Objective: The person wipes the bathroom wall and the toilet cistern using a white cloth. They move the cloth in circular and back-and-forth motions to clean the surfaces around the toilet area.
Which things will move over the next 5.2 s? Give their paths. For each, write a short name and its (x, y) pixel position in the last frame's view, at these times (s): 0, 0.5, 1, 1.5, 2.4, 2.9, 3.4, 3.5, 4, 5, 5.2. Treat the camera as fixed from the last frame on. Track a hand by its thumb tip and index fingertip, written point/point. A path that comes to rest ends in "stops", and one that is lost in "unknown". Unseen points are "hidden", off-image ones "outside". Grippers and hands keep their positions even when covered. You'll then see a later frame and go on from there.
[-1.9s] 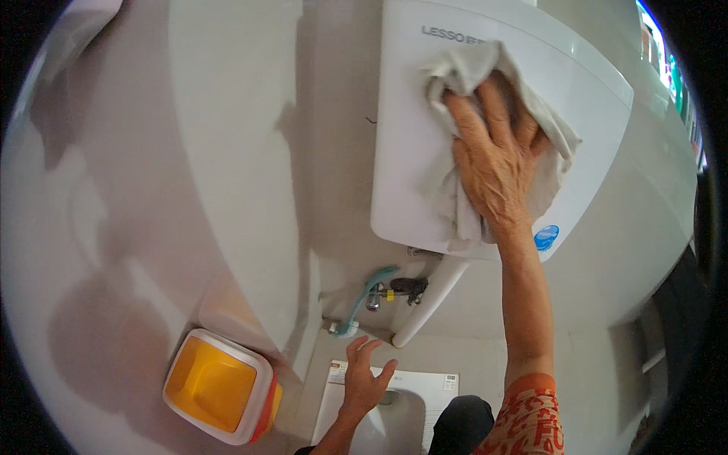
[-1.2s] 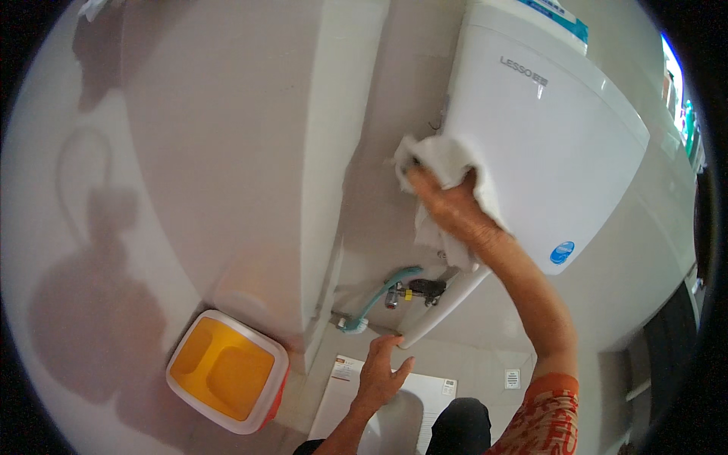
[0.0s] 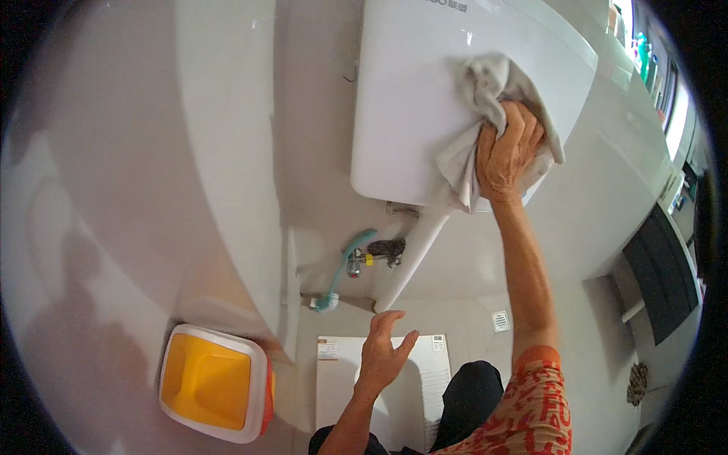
white cleaning cloth: (497, 123) (443, 198) (539, 190) (551, 122) (544, 136) (550, 91) (506, 183) (506, 183) (548, 100) (555, 55) (552, 53)
left hand: (416, 335)/(403, 314) (402, 337)/(389, 316) (412, 329)/(401, 313) (477, 217)/(465, 164) (478, 203)/(455, 141) (467, 206)/(448, 145) (467, 202)/(447, 144) (471, 200)/(449, 143) (475, 205)/(453, 143) (480, 203)/(447, 145) (478, 202)/(442, 144)
right hand: (484, 127)/(495, 105) (424, 206)/(413, 205) (530, 185)/(535, 174) (537, 138)/(538, 120) (536, 137)/(548, 111) (557, 76)/(543, 55) (507, 186)/(504, 161) (505, 188)/(504, 161) (553, 87)/(546, 63) (529, 36)/(535, 10) (536, 24)/(538, 10)

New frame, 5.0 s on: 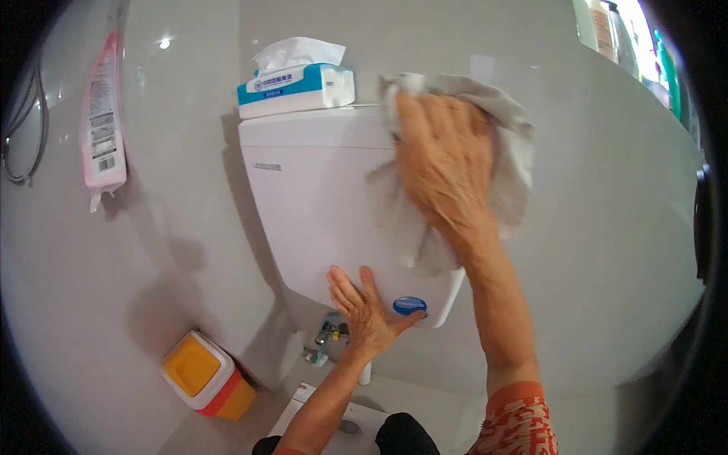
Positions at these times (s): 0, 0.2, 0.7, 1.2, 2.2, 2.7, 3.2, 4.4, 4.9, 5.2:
white cleaning cloth: (455, 154) (434, 158) (477, 212) (463, 264) (507, 296) (524, 176) (507, 228) (586, 194) (552, 191) (531, 153)
left hand: (416, 317)/(356, 266) (413, 316)/(351, 265) (412, 314)/(352, 268) (402, 316)/(344, 269) stops
right hand: (408, 143)/(403, 103) (397, 128)/(397, 104) (476, 192)/(496, 156) (465, 243)/(474, 212) (500, 298)/(514, 280) (509, 171)/(505, 143) (489, 235)/(478, 216) (587, 187)/(598, 164) (543, 184)/(547, 157) (512, 139)/(504, 112)

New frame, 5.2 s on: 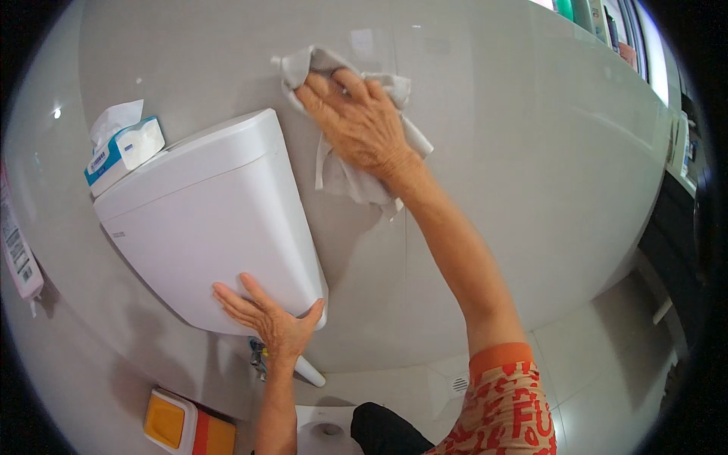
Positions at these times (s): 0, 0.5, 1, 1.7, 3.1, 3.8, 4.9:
white cleaning cloth: (353, 119) (476, 107) (373, 95) (488, 151) (358, 170) (385, 256) (413, 207)
left hand: (311, 303)/(237, 275) (303, 306)/(232, 277) (316, 306)/(241, 277) (294, 301)/(224, 274) (324, 306)/(245, 277) (306, 300)/(237, 274) (300, 303)/(229, 276)
right hand: (326, 114)/(305, 90) (476, 83)/(487, 57) (352, 87)/(339, 56) (489, 139)/(498, 112) (335, 180)/(324, 158) (381, 267)/(362, 261) (399, 213)/(392, 201)

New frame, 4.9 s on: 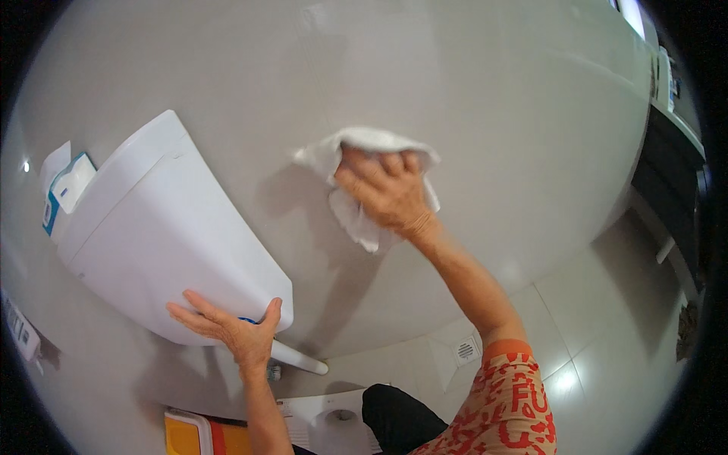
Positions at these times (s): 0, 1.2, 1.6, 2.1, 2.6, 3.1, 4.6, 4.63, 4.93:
white cleaning cloth: (366, 176) (326, 162) (418, 81) (504, 127) (379, 173) (447, 162) (518, 158) (520, 164) (513, 207)
left hand: (267, 303)/(182, 293) (280, 306)/(195, 296) (268, 300)/(184, 288) (263, 297)/(181, 287) (279, 297)/(195, 289) (256, 297)/(179, 286) (231, 294)/(165, 285) (231, 293)/(164, 285) (240, 293)/(170, 285)
right hand: (352, 186)/(338, 174) (308, 170)/(286, 152) (407, 70)/(394, 46) (506, 116)/(522, 97) (350, 182)/(345, 166) (439, 156)/(435, 140) (508, 152)/(528, 139) (512, 156)/(532, 145) (511, 191)/(525, 193)

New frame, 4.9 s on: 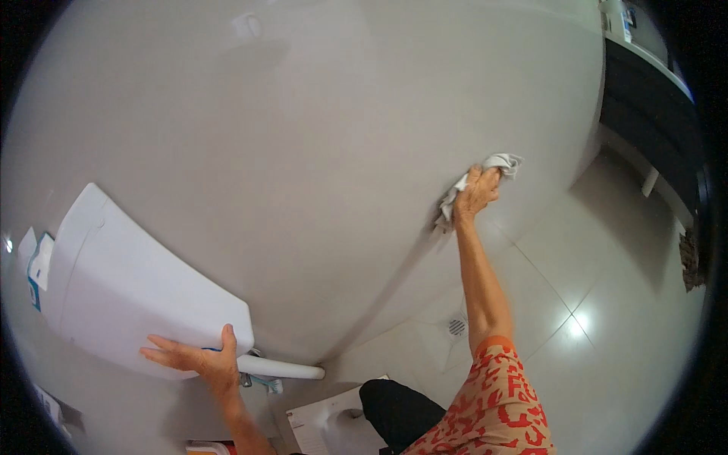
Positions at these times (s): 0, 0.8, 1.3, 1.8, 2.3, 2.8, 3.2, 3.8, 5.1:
white cleaning cloth: (478, 182) (394, 199) (470, 214) (340, 247) (236, 219) (352, 300) (130, 284) (306, 332) (93, 358)
left hand: (218, 327)/(150, 336) (225, 328)/(154, 340) (222, 334)/(157, 345) (227, 338)/(151, 351) (232, 366)/(141, 396) (243, 355)/(139, 382) (237, 361)/(139, 369) (272, 414)/(220, 401) outside/(270, 453)
right hand: (472, 166)/(489, 164) (375, 205)/(377, 186) (474, 200)/(487, 195) (327, 261)/(319, 254) (235, 243)/(211, 230) (344, 323)/(331, 320) (127, 259)/(90, 220) (301, 345)/(285, 326) (83, 342)/(69, 360)

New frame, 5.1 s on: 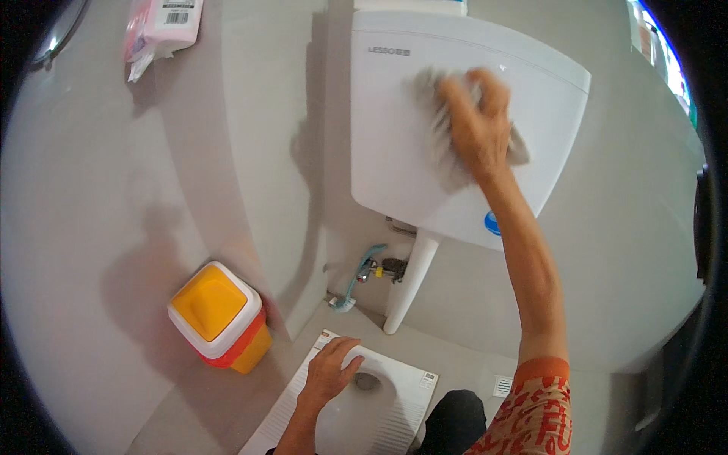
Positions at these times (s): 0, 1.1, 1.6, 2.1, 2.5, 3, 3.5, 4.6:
white cleaning cloth: (461, 123) (454, 236) (407, 188) (467, 225) (555, 183) (514, 242) (527, 260) (454, 290)
left hand: (362, 359)/(357, 342) (364, 373)/(361, 358) (361, 367)/(358, 351) (379, 361)/(377, 347) (384, 370)/(383, 356) (392, 390)/(393, 376) (398, 393)/(400, 379) (396, 401)/(395, 387)
right hand: (454, 106)/(440, 88) (442, 251)/(417, 247) (379, 195)/(353, 182) (449, 229)/(430, 222) (553, 181)/(561, 164) (502, 242)/(502, 229) (522, 263)/(519, 253) (444, 294)/(440, 284)

